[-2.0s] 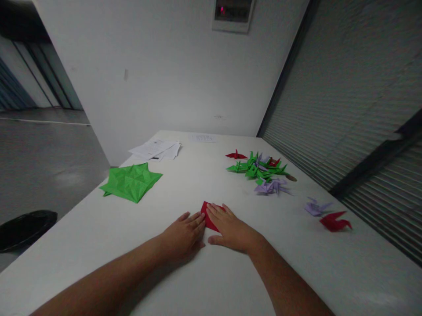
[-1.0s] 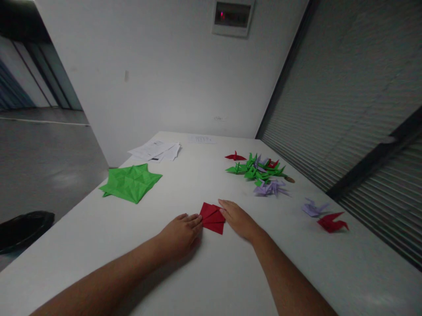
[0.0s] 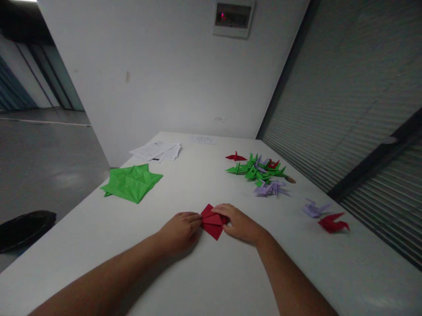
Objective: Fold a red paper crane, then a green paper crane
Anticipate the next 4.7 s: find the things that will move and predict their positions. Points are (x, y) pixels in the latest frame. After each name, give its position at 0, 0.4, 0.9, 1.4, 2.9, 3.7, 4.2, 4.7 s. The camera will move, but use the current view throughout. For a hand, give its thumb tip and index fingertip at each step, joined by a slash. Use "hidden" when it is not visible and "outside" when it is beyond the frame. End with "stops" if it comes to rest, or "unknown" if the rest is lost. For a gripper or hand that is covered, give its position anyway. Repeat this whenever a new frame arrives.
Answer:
partly folded red origami paper: (213, 222) (208, 224) (206, 213) (210, 222) (206, 219) (205, 214) (203, 209) (203, 210)
left hand: (197, 234)/(207, 224) (195, 227)/(201, 226) (202, 221)/(203, 217) (201, 236)/(209, 231) (196, 231)/(203, 237) (198, 233)/(205, 235) (199, 231)/(205, 230) (199, 232)/(205, 230)
right hand: (226, 226)/(210, 211) (215, 216)/(209, 215) (211, 214)/(210, 205) (212, 221)/(208, 209) (211, 216)/(215, 221) (215, 214)/(216, 215) (211, 235)/(201, 222) (216, 223)/(209, 210)

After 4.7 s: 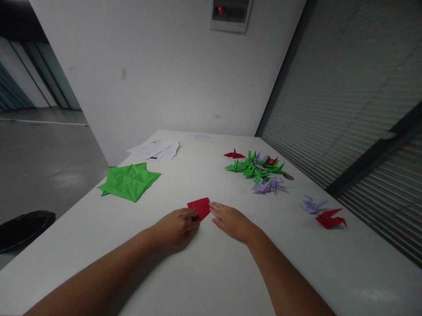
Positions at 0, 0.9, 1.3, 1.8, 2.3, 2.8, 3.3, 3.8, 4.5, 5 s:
partly folded red origami paper: (200, 208) (200, 208) (201, 208) (202, 219) (202, 221) (205, 227) (205, 218) (203, 218) (204, 222) (202, 224)
left hand: (195, 229)/(202, 228) (194, 229)/(203, 227) (197, 234)/(205, 237) (192, 223)/(201, 222) (192, 229)/(201, 231) (193, 226)/(198, 231) (191, 225)/(198, 225) (195, 230)/(200, 230) (196, 227)/(204, 227) (194, 228)/(202, 225)
right hand: (213, 220)/(206, 208) (210, 228)/(201, 214) (210, 227)/(203, 213) (210, 228)/(202, 223) (211, 223)/(203, 217) (212, 220)/(205, 213) (216, 209)/(213, 205) (210, 216)/(213, 215) (210, 218)/(205, 212) (208, 224)/(199, 224)

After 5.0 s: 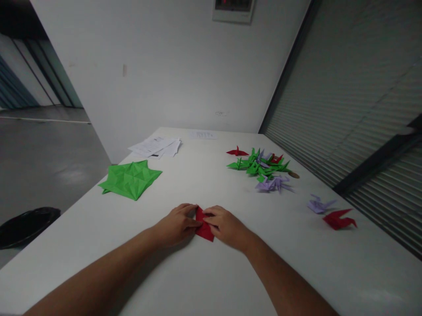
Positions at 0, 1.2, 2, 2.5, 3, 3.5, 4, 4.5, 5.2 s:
partly folded red origami paper: (204, 225) (204, 225) (202, 222) (205, 220) (206, 216) (205, 209) stops
right hand: (210, 225)/(201, 224) (221, 234)/(209, 235) (201, 246)/(198, 213) (204, 246)/(205, 212) (207, 218)/(206, 203) (200, 242)/(197, 212) unknown

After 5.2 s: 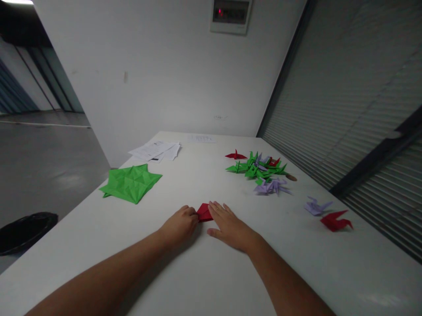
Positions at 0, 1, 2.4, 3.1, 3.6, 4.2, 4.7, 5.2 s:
partly folded red origami paper: (205, 212) (209, 204) (195, 211) (195, 213) (196, 210) (198, 210) (198, 213) (197, 215)
left hand: (197, 222)/(196, 226) (192, 216)/(198, 215) (192, 217)/(199, 212) (191, 221)/(199, 214) (197, 220)/(198, 218) (197, 213)/(198, 210) (200, 217)/(198, 213) (197, 211)/(195, 210)
right hand: (207, 231)/(205, 207) (203, 207)/(208, 205) (201, 218)/(197, 216) (203, 222)/(196, 219) (198, 221)/(198, 220) (198, 216)/(197, 214) (200, 214)/(202, 214) (197, 217)/(200, 216)

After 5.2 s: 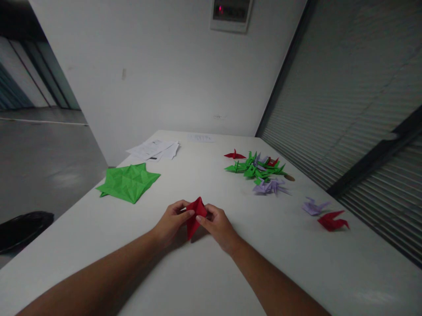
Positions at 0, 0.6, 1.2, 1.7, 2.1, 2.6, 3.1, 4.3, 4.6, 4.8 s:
partly folded red origami paper: (196, 216) (197, 214) (198, 217) (197, 224) (201, 225) (201, 230) stops
left hand: (195, 212)/(193, 211) (196, 212)/(196, 208) (198, 215)/(194, 208) (195, 211)/(190, 205) (191, 220)/(196, 215) (189, 229)/(203, 224) (197, 230)/(199, 236) (187, 237)/(195, 230) (187, 238)/(198, 226) (188, 239)/(198, 225)
right hand: (196, 218)/(198, 217) (201, 217)/(198, 214) (201, 213)/(205, 201) (199, 218)/(200, 209) (206, 220)/(201, 213) (203, 235)/(197, 217) (203, 236)/(207, 235) (210, 243)/(204, 232) (211, 240)/(204, 234) (213, 235)/(202, 232)

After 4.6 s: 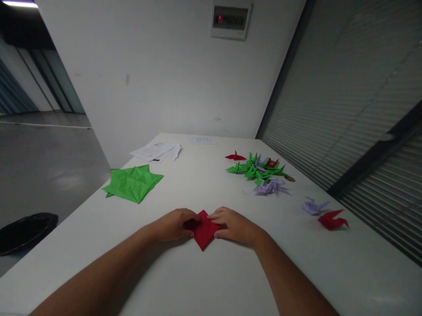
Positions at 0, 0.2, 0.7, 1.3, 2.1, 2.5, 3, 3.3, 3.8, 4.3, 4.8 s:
left hand: (192, 235)/(201, 223) (192, 236)/(202, 223) (198, 241)/(203, 222) (192, 224)/(201, 215) (193, 221)/(200, 209) (192, 220)/(198, 209) (194, 221)/(200, 214) (192, 221)/(196, 215) (192, 222)/(195, 218) (194, 223)/(197, 218) (195, 224)/(198, 219)
right hand: (214, 237)/(208, 231) (216, 232)/(206, 229) (212, 231)/(208, 230) (215, 225)/(209, 220) (212, 222)/(204, 211) (214, 222)/(207, 214) (211, 222)/(206, 208) (213, 219)/(209, 213) (213, 224)/(210, 216) (222, 229)/(214, 228) (219, 232)/(216, 233)

